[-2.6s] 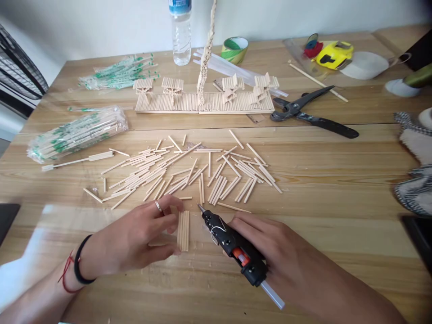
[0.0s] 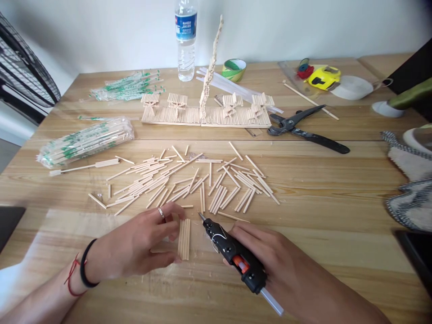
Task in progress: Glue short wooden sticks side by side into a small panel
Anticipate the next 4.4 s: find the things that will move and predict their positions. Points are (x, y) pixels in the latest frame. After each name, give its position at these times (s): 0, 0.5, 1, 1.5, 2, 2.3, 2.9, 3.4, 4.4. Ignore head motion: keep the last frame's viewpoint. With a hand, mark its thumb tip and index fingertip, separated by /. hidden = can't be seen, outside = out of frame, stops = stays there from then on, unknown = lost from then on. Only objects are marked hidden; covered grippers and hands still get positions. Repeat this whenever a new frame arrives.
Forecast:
left hand: (175, 249)/(186, 239) (177, 251)/(187, 241) (177, 249)/(185, 244) (178, 249)/(186, 245) (177, 249)/(185, 246) (178, 250)/(184, 246) (177, 250)/(185, 246) (179, 248)/(179, 247) (176, 251)/(184, 245)

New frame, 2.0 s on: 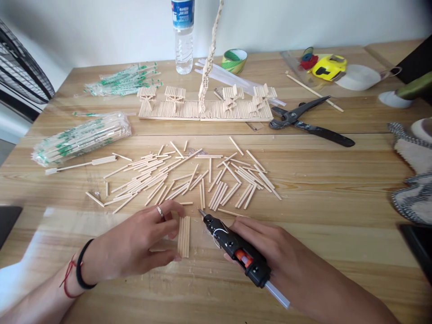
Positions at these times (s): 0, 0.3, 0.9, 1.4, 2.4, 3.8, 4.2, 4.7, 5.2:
right hand: (247, 249)/(222, 248) (248, 250)/(223, 247) (250, 252)/(222, 251) (249, 251)/(229, 257) (247, 249)/(231, 259) (245, 249)/(217, 243) (245, 248)/(216, 243) (244, 249)/(215, 239) (250, 254)/(225, 253)

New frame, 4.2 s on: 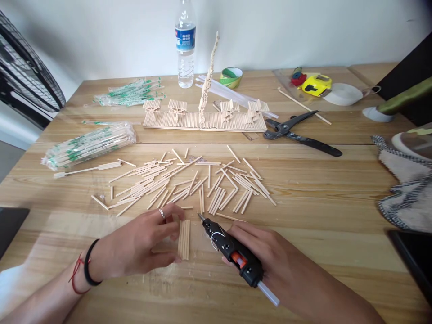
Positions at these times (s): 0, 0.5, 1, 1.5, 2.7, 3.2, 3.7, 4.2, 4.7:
right hand: (242, 251)/(215, 246) (242, 252)/(214, 242) (248, 258)/(224, 256) (248, 255)/(230, 260) (249, 257)/(220, 253) (247, 257)/(221, 254) (242, 254)/(218, 252) (246, 256)/(229, 262) (246, 257)/(226, 259)

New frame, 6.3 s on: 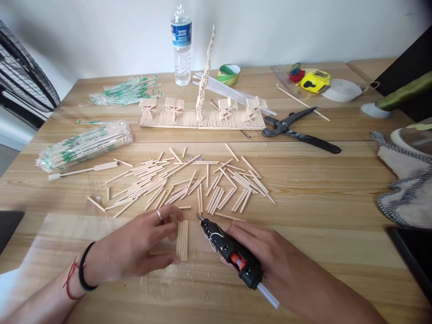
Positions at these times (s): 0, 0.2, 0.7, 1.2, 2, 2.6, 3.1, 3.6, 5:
right hand: (238, 253)/(216, 248) (236, 250)/(222, 254) (244, 257)/(220, 253) (245, 258)/(223, 257) (244, 255)/(210, 247) (241, 252)/(226, 259) (241, 252)/(220, 250) (241, 251)/(224, 255) (245, 255)/(230, 263)

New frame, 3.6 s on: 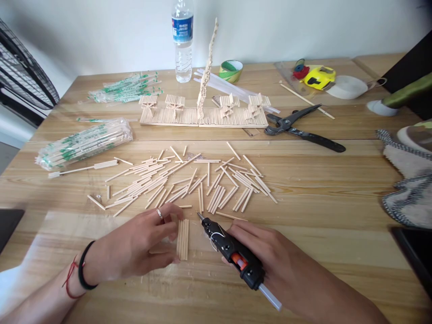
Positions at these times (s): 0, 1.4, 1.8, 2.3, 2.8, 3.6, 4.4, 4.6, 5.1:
left hand: (172, 249)/(182, 243) (175, 248)/(177, 246) (174, 249)/(181, 245) (174, 248)/(184, 243) (174, 249)/(180, 246) (177, 248)/(178, 246) (175, 250)/(173, 247) (174, 250)/(177, 246) (174, 249)/(178, 246)
right hand: (242, 250)/(225, 254) (246, 255)/(231, 263) (245, 255)/(229, 260) (244, 253)/(224, 256) (246, 253)/(225, 254) (249, 254)/(232, 262) (250, 250)/(229, 257) stops

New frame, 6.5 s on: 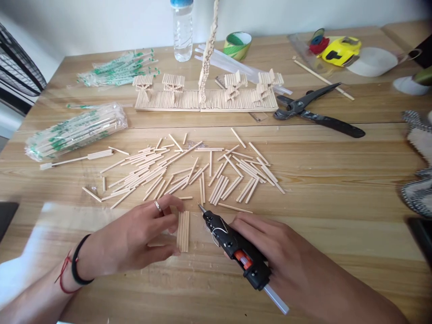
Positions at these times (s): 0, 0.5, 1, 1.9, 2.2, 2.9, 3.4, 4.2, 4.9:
right hand: (245, 244)/(229, 250) (249, 244)/(230, 251) (249, 248)/(221, 245) (249, 244)/(225, 247) (246, 242)/(217, 240) (247, 245)/(222, 246) (246, 245)/(229, 251) (249, 242)/(223, 239) (249, 244)/(221, 239)

